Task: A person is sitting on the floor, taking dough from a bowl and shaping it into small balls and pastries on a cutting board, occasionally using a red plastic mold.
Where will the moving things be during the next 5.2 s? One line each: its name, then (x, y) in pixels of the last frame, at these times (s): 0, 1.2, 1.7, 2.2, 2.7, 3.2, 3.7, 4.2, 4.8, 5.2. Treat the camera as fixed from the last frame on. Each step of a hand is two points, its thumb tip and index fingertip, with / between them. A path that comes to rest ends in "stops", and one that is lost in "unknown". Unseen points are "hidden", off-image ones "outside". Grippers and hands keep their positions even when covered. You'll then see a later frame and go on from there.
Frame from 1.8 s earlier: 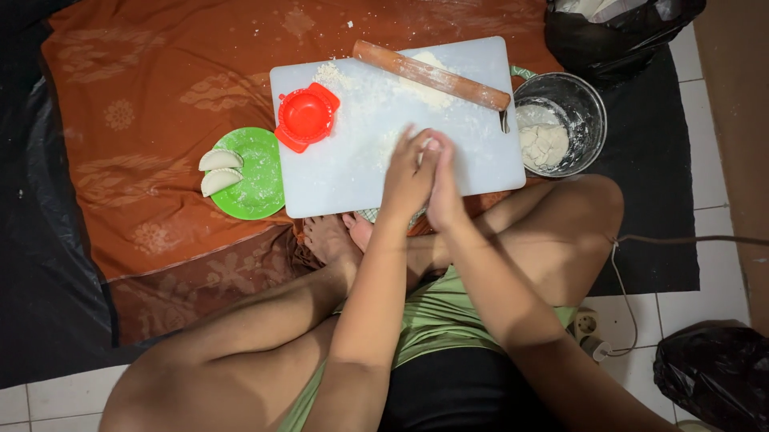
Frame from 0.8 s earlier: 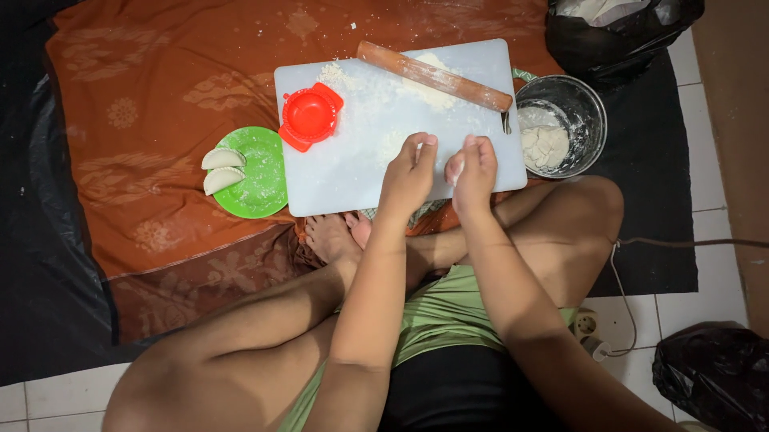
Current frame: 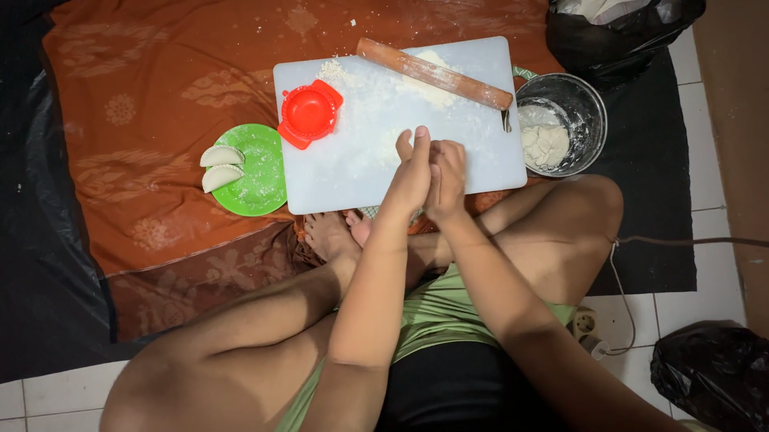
small white dough ball: hidden (425, 163) (480, 161) (378, 155) (417, 150) (453, 146) (464, 154) (474, 163) (446, 166) (426, 168)
left hand: (419, 129)/(409, 136) (403, 132)/(420, 143) (442, 135)/(432, 134) (354, 130)/(382, 141) (430, 129)/(427, 122) (454, 140)/(448, 128) (389, 127)/(408, 148) (430, 130)/(428, 132) (383, 131)/(383, 156) (406, 117)/(417, 139)
right hand: (436, 166)/(416, 160) (453, 188)/(424, 149) (464, 141)/(473, 150) (470, 160)/(418, 139) (458, 144)/(436, 150) (490, 139)/(443, 139) (448, 176)/(416, 140) (461, 139)/(458, 176) (451, 160)/(419, 152) (438, 151)/(417, 158)

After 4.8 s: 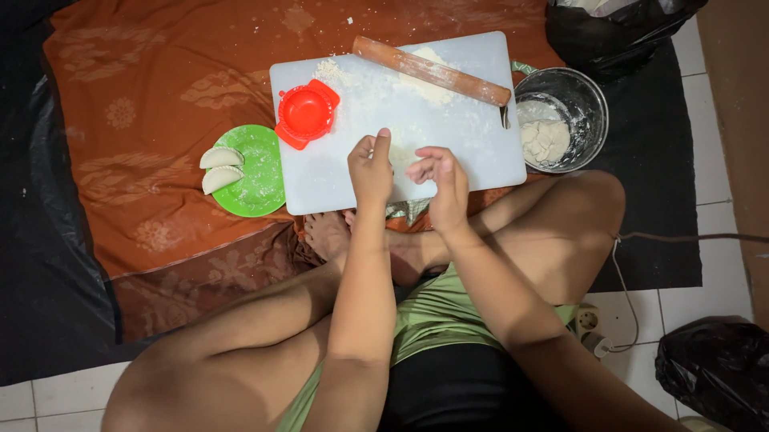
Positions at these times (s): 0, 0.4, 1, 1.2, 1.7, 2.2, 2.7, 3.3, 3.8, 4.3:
small white dough ball: (446, 166) (426, 169) (439, 153) (388, 154) (421, 159) (451, 164) (394, 159) (466, 165) hidden hidden
left hand: (383, 132)/(383, 157) (404, 118)/(416, 139) (455, 143)/(441, 129) (394, 140)/(393, 139) (419, 131)/(406, 140) (436, 134)/(434, 136) (403, 137)/(409, 145) (447, 135)/(446, 143) (452, 148)/(434, 133) (400, 130)/(407, 149)
right hand: (451, 160)/(418, 153) (437, 151)/(417, 158) (455, 144)/(446, 138) (468, 153)/(420, 130) (439, 169)/(411, 165) (451, 135)/(452, 137) (469, 151)/(429, 134) (453, 143)/(451, 171) (472, 141)/(447, 142) (443, 168)/(418, 141)

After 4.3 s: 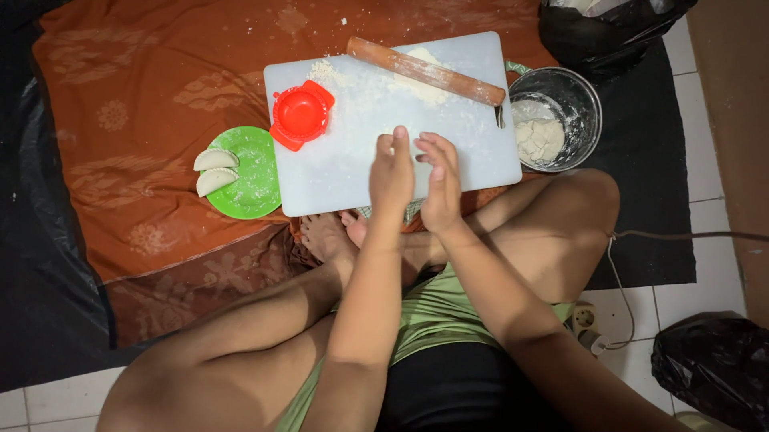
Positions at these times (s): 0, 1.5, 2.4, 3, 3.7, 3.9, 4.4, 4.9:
small white dough ball: hidden hidden hidden hidden (449, 159) (406, 152) (433, 158) (460, 163)
left hand: (397, 128)/(404, 146) (404, 127)/(402, 139) (434, 146)/(418, 119) (404, 129)/(412, 139) (433, 133)/(417, 119) (416, 140)/(407, 125) (414, 129)/(418, 151) (423, 127)/(421, 129)
right hand: (441, 165)/(415, 138) (433, 172)/(407, 155) (474, 153)/(445, 131) (434, 183)/(412, 156) (461, 137)/(470, 131) (468, 162)/(446, 120) (464, 171)/(426, 139) (435, 149)/(449, 166)

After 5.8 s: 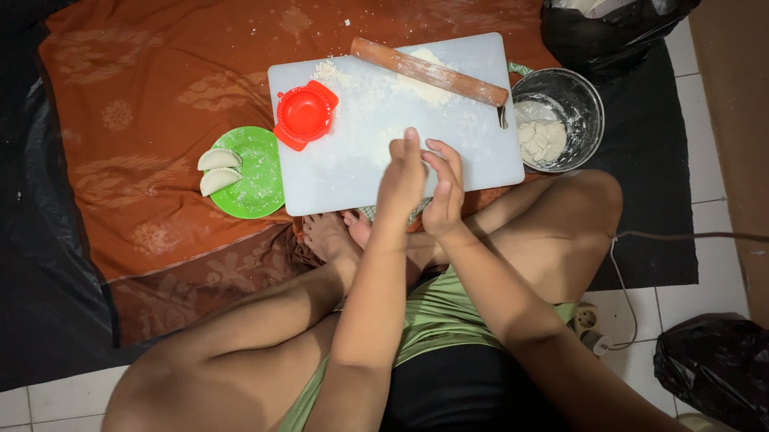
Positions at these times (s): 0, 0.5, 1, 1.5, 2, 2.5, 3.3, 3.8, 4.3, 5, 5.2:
small white dough ball: (426, 161) (454, 171) (382, 158) (465, 172) (420, 156) (402, 157) (372, 157) (419, 163) (462, 169) (410, 161) (449, 175)
left hand: (408, 131)/(417, 153) (442, 140)/(431, 137) (395, 133)/(403, 157) (453, 136)/(456, 149) (432, 149)/(420, 139) (403, 128)/(416, 143) (381, 136)/(380, 146) (407, 127)/(419, 143) (443, 143)/(432, 143) (394, 135)/(414, 162) (430, 132)/(444, 146)
right hand: (450, 182)/(420, 154) (461, 141)/(456, 164) (475, 140)/(438, 137) (493, 133)/(465, 152) (470, 148)/(442, 135) (434, 163)/(408, 154) (432, 178)/(408, 142) (435, 184)/(414, 161) (488, 137)/(474, 141) (425, 203)/(409, 167) (467, 155)/(443, 167)

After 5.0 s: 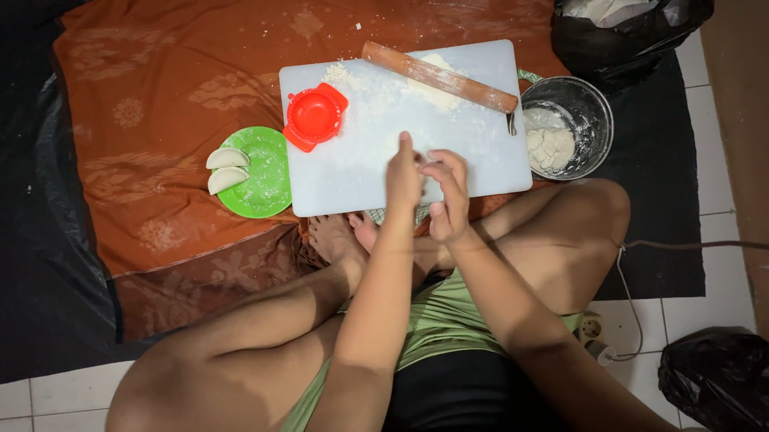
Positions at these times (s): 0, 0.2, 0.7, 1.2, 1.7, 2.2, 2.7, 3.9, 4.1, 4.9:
small white dough ball: (419, 162) (458, 177) (430, 159) (425, 170) (463, 173) (414, 172) hidden (478, 175) (472, 175) hidden
left hand: (404, 136)/(423, 164) (440, 134)/(453, 148) (443, 152)/(437, 143) (407, 133)/(420, 152) (443, 143)/(445, 140) (410, 139)/(415, 160) (464, 145)/(454, 153) (457, 145)/(446, 149) (461, 149)/(449, 136) (420, 138)/(418, 134)
right hand: (434, 204)/(418, 168) (477, 158)/(452, 169) (485, 140)/(458, 129) (462, 174)/(433, 152) (481, 140)/(465, 155) (460, 166)/(439, 154) (472, 146)/(462, 177) (499, 143)/(475, 179) (496, 138)/(474, 159) (447, 169)/(429, 152)

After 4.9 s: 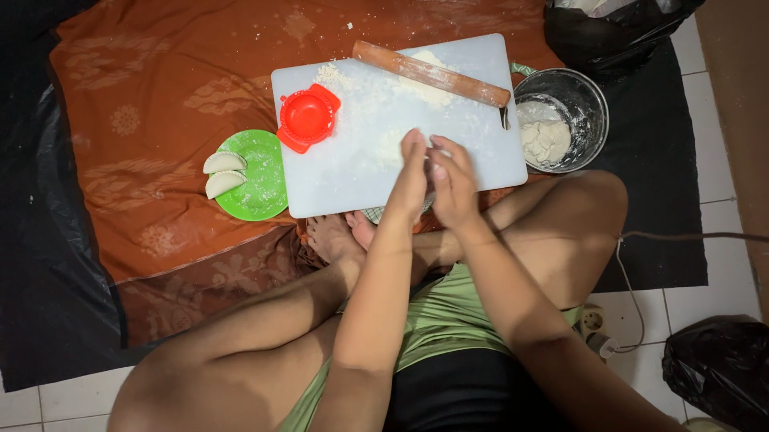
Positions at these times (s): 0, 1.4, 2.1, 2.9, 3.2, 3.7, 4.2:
small white dough ball: hidden (487, 162) (380, 159) (383, 164) (384, 166) (486, 174) (380, 164)
left hand: (414, 136)/(412, 132) (450, 138)/(440, 133) (403, 136)/(404, 165) (428, 142)/(429, 138) (373, 132)/(391, 161) (437, 142)/(436, 146) (388, 147)/(391, 161)
right hand: (441, 166)/(423, 150) (521, 138)/(485, 155) (459, 159)/(424, 167) (472, 146)/(444, 141) (461, 158)/(429, 155) (512, 139)/(486, 171) (454, 169)/(429, 143)

